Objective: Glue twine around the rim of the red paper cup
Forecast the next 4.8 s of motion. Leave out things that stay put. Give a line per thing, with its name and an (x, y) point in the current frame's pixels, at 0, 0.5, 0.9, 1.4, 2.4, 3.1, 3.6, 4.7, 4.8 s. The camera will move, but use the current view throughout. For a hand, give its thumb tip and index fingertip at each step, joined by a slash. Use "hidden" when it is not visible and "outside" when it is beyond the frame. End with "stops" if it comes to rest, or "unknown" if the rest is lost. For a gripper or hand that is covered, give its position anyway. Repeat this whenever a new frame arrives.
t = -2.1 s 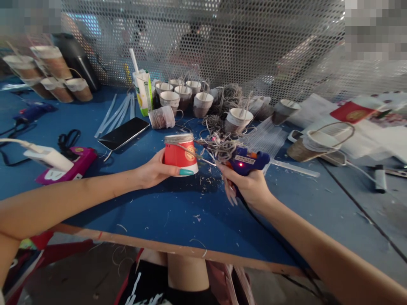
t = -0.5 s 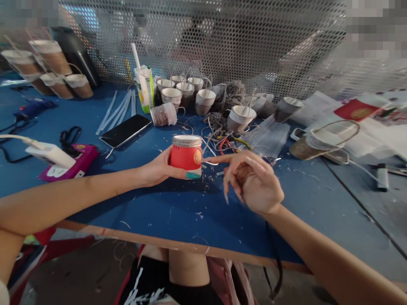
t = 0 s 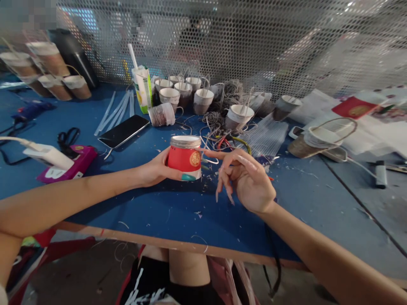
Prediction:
red paper cup: (185, 158) (185, 159) (185, 159) (184, 157) (180, 150) (182, 149) (182, 153) (185, 156) (185, 156)
blue hot glue gun: (256, 174) (256, 174) hidden hidden (256, 174) (272, 131) (259, 167) (256, 171) (256, 171)
strand of twine: (206, 159) (204, 156) (204, 158) (203, 153) (200, 153) (201, 151) stops
left hand: (186, 177)/(195, 152) (186, 179)/(194, 155) (184, 178)/(196, 153) (185, 178)/(195, 154) (187, 169)/(191, 146) (185, 166)/(188, 144) (188, 171)/(191, 151) (194, 174)/(192, 154) (192, 175)/(191, 153)
right hand: (242, 158)/(229, 171) (228, 173)/(217, 175) (252, 157)/(234, 174) (238, 163)/(221, 168) (255, 186)/(270, 181) (256, 133)/(248, 148) (236, 168)/(234, 183) (218, 171)/(239, 199) (218, 171)/(240, 198)

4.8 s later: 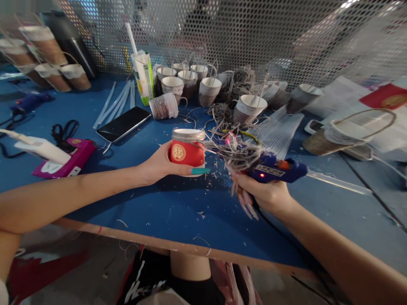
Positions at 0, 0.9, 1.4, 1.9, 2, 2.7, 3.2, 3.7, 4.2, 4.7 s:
blue hot glue gun: (270, 170) (271, 166) (264, 156) (280, 173) stops
strand of twine: (209, 147) (207, 150) (209, 146) (207, 146) (207, 148) (210, 147) (211, 143) (212, 141) (212, 143) (215, 139)
right hand: (225, 169)/(249, 200) (223, 168)/(251, 198) (251, 162)/(271, 158) (244, 157)/(242, 153) (222, 171)/(223, 181) (232, 167)/(230, 169) (229, 179)/(222, 178) (252, 157)/(243, 168) (232, 171)/(228, 170) (224, 187)/(218, 184)

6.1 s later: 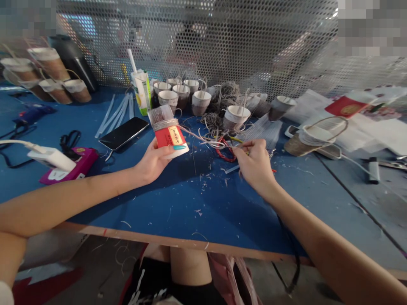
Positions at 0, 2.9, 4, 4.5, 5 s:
red paper cup: (170, 138) (178, 144) (184, 152) (183, 150) (181, 149)
blue hot glue gun: hidden (331, 136) (244, 158) (248, 157) (249, 156)
left hand: (177, 148)/(177, 129) (182, 154)/(183, 140) (195, 169)/(184, 147) (193, 168)/(183, 145) (191, 165)/(179, 143)
right hand: (233, 148)/(245, 145) (298, 142)/(298, 153) (213, 165)/(232, 185) (215, 164)/(234, 182) (219, 164)/(236, 183)

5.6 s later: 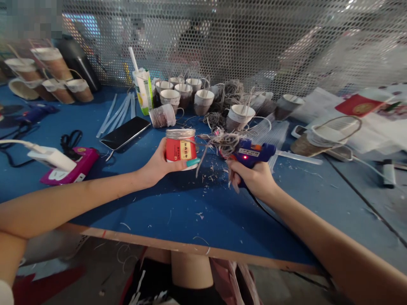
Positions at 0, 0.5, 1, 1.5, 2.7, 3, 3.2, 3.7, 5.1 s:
red paper cup: (181, 148) (175, 143) (181, 148) (188, 154) (184, 151) (187, 155) (188, 155) (188, 156) (179, 145)
blue hot glue gun: (252, 155) (254, 151) (257, 165) (257, 165) (257, 165) (257, 165) (257, 165) (257, 165) (252, 163)
strand of twine: (203, 144) (199, 140) (203, 146) (211, 153) (208, 149) (211, 152) (212, 152) (211, 153) (202, 139)
left hand: (190, 163)/(178, 143) (187, 155)/(173, 138) (192, 161)/(177, 141) (196, 174)/(185, 147) (193, 168)/(182, 145) (192, 177)/(191, 149) (189, 177)/(192, 150) (190, 176)/(190, 150) (191, 158)/(184, 140)
right hand: (222, 160)/(236, 172) (251, 160)/(265, 149) (233, 162)/(246, 137) (204, 198)/(198, 180) (220, 183)/(217, 184) (214, 194)/(211, 191) (223, 183)/(220, 183) (236, 172)/(227, 177) (246, 169)/(259, 162)

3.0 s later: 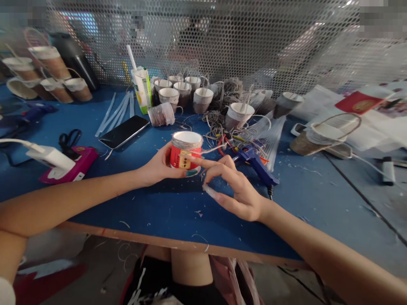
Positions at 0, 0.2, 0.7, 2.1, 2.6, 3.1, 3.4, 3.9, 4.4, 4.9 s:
red paper cup: (186, 153) (187, 154) (187, 155) (178, 143) (179, 144) (183, 152) (184, 153) (184, 152) stops
blue hot glue gun: (256, 163) (256, 163) (256, 163) (252, 161) (297, 131) (261, 158) (254, 160) (254, 161) (255, 158) (254, 156)
strand of twine: (210, 150) (211, 150) (210, 151) (201, 137) (201, 139) (203, 146) stops
left hand: (190, 175)/(190, 147) (188, 176)/(191, 148) (189, 175)/(189, 149) (190, 156)/(182, 139) (188, 160)/(184, 140) (190, 171)/(190, 146) (191, 172)/(187, 146) (190, 171)/(188, 145) (188, 168)/(188, 144) (186, 168)/(186, 142)
right hand: (213, 192)/(210, 189) (221, 181)/(219, 181) (234, 170)/(226, 175) (245, 167)/(258, 160) (275, 134)/(265, 145) (224, 164)/(235, 183) (220, 168)/(239, 189) (221, 169)/(237, 191) (223, 168)/(241, 188) (223, 167)/(237, 183)

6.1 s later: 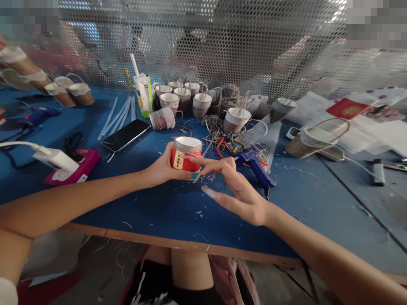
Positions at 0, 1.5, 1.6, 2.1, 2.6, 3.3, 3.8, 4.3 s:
red paper cup: (187, 158) (187, 157) (187, 159) (185, 155) (183, 153) (182, 147) stops
blue hot glue gun: (254, 164) (254, 164) (254, 164) (254, 164) (254, 164) (249, 158) (291, 138) (249, 150)
strand of twine: (207, 151) (207, 151) (208, 151) (207, 150) (205, 145) (203, 138) stops
left hand: (193, 177)/(185, 148) (189, 179)/(195, 154) (190, 182)/(195, 155) (185, 174)/(192, 151) (190, 170)/(192, 150) (186, 158)/(188, 144) stops
right hand: (209, 190)/(201, 177) (233, 168)/(218, 177) (239, 166)/(221, 174) (244, 152)/(232, 170) (227, 164)/(219, 174) (243, 172)/(254, 163) (270, 144)/(292, 136) (228, 158)/(253, 147)

